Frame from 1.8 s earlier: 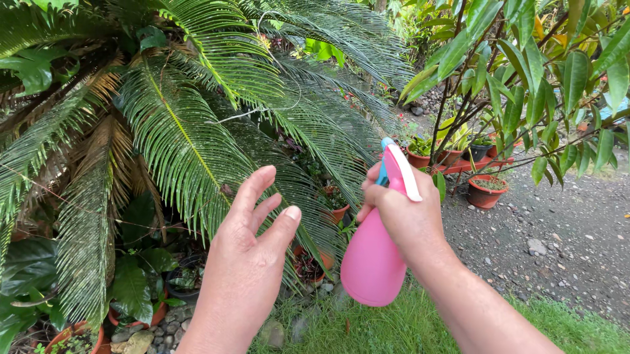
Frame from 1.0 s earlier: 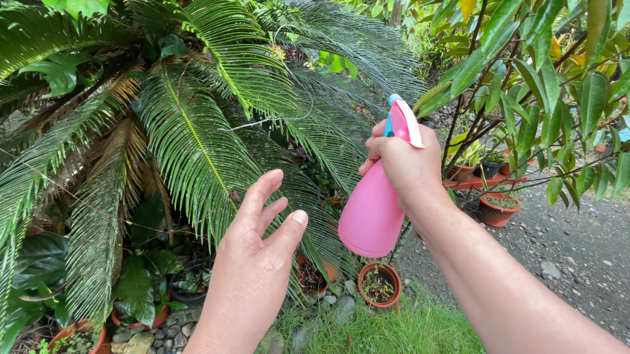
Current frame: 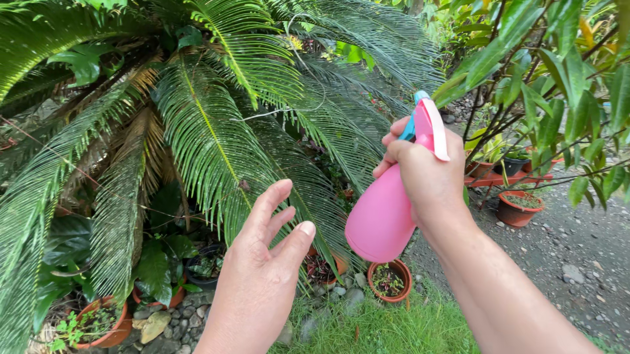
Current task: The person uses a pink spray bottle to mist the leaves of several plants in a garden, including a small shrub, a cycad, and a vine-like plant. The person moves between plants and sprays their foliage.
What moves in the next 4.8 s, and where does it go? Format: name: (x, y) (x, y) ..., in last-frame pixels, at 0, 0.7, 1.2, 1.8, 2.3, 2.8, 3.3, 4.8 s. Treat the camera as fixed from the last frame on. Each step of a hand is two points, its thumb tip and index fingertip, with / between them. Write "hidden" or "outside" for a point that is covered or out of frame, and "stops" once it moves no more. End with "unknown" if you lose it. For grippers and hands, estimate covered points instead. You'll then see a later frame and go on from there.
pink spray bottle: (388, 204) (346, 194) (325, 190) (345, 151) (358, 136) (366, 146) (367, 164) (359, 175)
left hand: (310, 227)/(285, 185) (241, 207)/(245, 178) (219, 200)/(233, 176) (251, 174)/(262, 154) (282, 166)/(285, 147) (290, 162)/(293, 144) (292, 159)/(295, 143) (288, 156)/(291, 138)
right hand: (392, 152)/(394, 131) (350, 138)/(355, 117) (334, 140)/(343, 116) (354, 102)/(354, 89) (362, 91)/(363, 78) (369, 100)/(369, 91) (366, 120)/(367, 111) (357, 133)/(357, 125)

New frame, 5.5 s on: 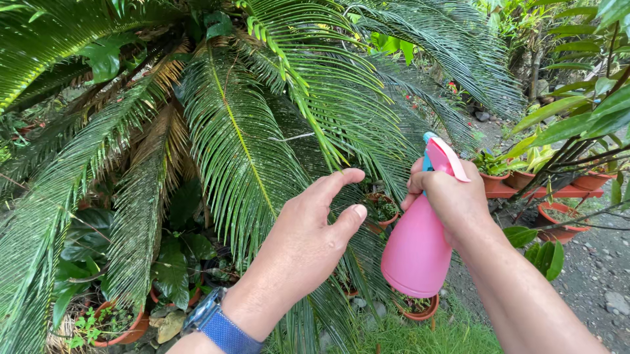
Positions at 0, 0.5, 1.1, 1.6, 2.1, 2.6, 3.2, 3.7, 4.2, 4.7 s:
pink spray bottle: (420, 239) (426, 242) (458, 208) (459, 193) (449, 190) (439, 188) (424, 211) (414, 231) (406, 250) (404, 253)
left hand: (361, 212)/(355, 176) (355, 221)/(350, 187) (362, 224)/(358, 190) (356, 223)/(354, 190) (356, 217)/(352, 184) (350, 222)/(347, 189) (345, 224)/(344, 193) (346, 226)/(343, 192) (347, 229)/(344, 195) (340, 234)/(338, 198)
right hand: (414, 182)/(414, 171) (422, 186)/(421, 177) (466, 148)/(468, 137) (472, 138)/(472, 123) (456, 133)/(457, 117) (441, 133)/(443, 117) (417, 154)/(418, 135) (406, 175)/(402, 157) (392, 191)/(391, 179) (393, 195)/(389, 181)

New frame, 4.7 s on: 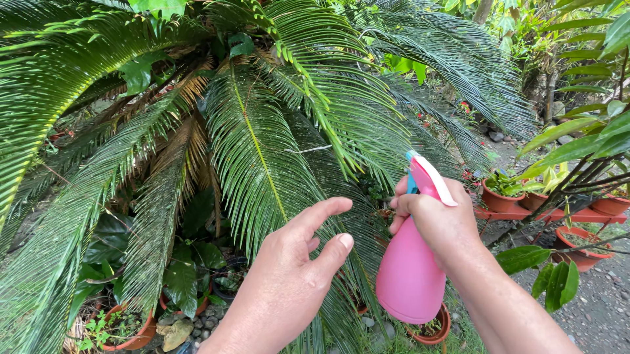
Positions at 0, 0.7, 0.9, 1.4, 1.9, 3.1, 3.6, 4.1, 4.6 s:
pink spray bottle: (412, 264) (411, 264) (407, 272) (393, 319) (322, 321) outside outside outside outside
left hand: (350, 239)/(349, 206) (338, 243)/(338, 209) (331, 248)/(333, 214) (292, 297)/(301, 252) (253, 306)/(264, 260) outside/(288, 295) outside/(287, 343) outside/(245, 327) outside/(188, 322)
right hand: (402, 207)/(398, 193) (401, 200)/(401, 188) (400, 211)/(395, 187) (389, 240)/(388, 209) (319, 233)/(324, 208) (368, 314)/(364, 292) outside/(366, 337) outside outside/(300, 345)

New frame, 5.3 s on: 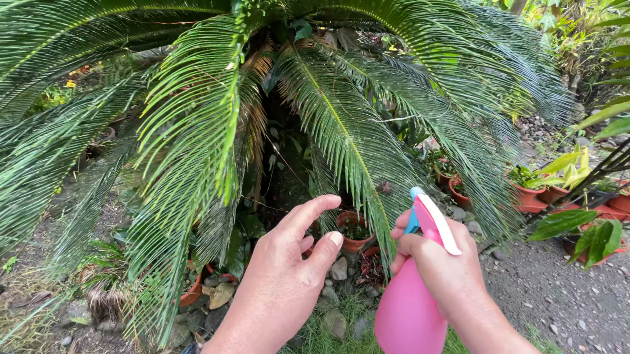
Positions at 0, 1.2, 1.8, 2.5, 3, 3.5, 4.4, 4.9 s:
pink spray bottle: (412, 301) (411, 323) (421, 336) (428, 349) (424, 335) (412, 303) (407, 288) (409, 293)
left hand: (337, 238)/(335, 204) (332, 233)/(334, 202) (347, 238)/(350, 210) (352, 246)/(353, 215) (352, 246)/(353, 215) (343, 251)/(347, 215) (343, 242)/(345, 209) (347, 247)/(349, 218)
right hand: (403, 241)/(400, 231) (401, 264)/(401, 260) (408, 277)/(410, 278) (418, 290)/(417, 287) (415, 272)/(414, 265) (395, 237)/(397, 233) (400, 225)/(400, 214) (399, 225)/(402, 220)

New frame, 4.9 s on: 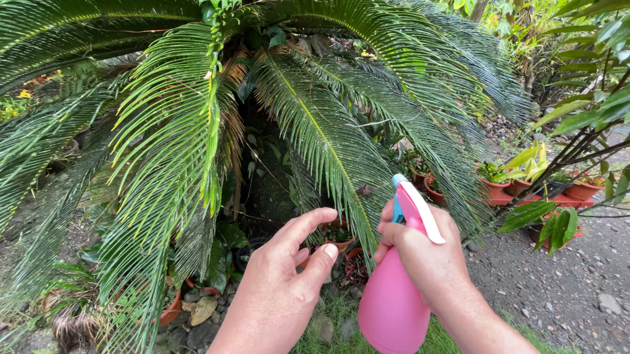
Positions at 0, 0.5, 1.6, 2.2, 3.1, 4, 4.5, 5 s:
pink spray bottle: (396, 291) (388, 292) (351, 244) (337, 242) (299, 255) (250, 300) (197, 344) outside
left hand: (334, 251)/(333, 222) (343, 254)/(343, 223) (342, 194)/(340, 194) (350, 165)/(334, 171) (295, 174)/(291, 173) (256, 211)/(255, 213) (194, 254)/(197, 246) (129, 271)/(136, 270)
right hand: (383, 226)/(384, 221) (379, 229)/(379, 217) (340, 280)/(340, 224) (330, 307)/(353, 230) (311, 314)/(317, 243) (300, 276)/(303, 254) (251, 296)/(255, 274) (235, 304)/(241, 281)

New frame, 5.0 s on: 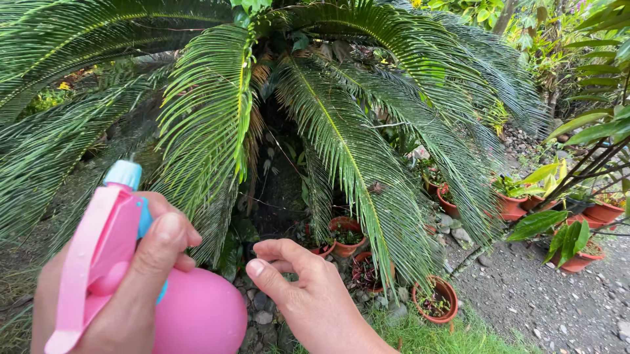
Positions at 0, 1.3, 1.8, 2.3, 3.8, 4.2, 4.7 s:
pink spray bottle: (177, 303) (86, 305) (87, 316) (82, 309) (194, 334) (204, 339) (96, 305)
left hand: (172, 219)/(174, 223) (84, 221)/(93, 219) (92, 216)/(100, 217) (89, 213)/(100, 213) (204, 231)/(201, 235) (198, 237)/(195, 237) (94, 204)/(113, 207)
right hand: (253, 265)/(258, 251) (184, 265)/(191, 250) (190, 232)/(207, 211) (182, 239)/(211, 200) (271, 297)/(302, 211) (260, 299)/(284, 212) (191, 268)/(223, 200)

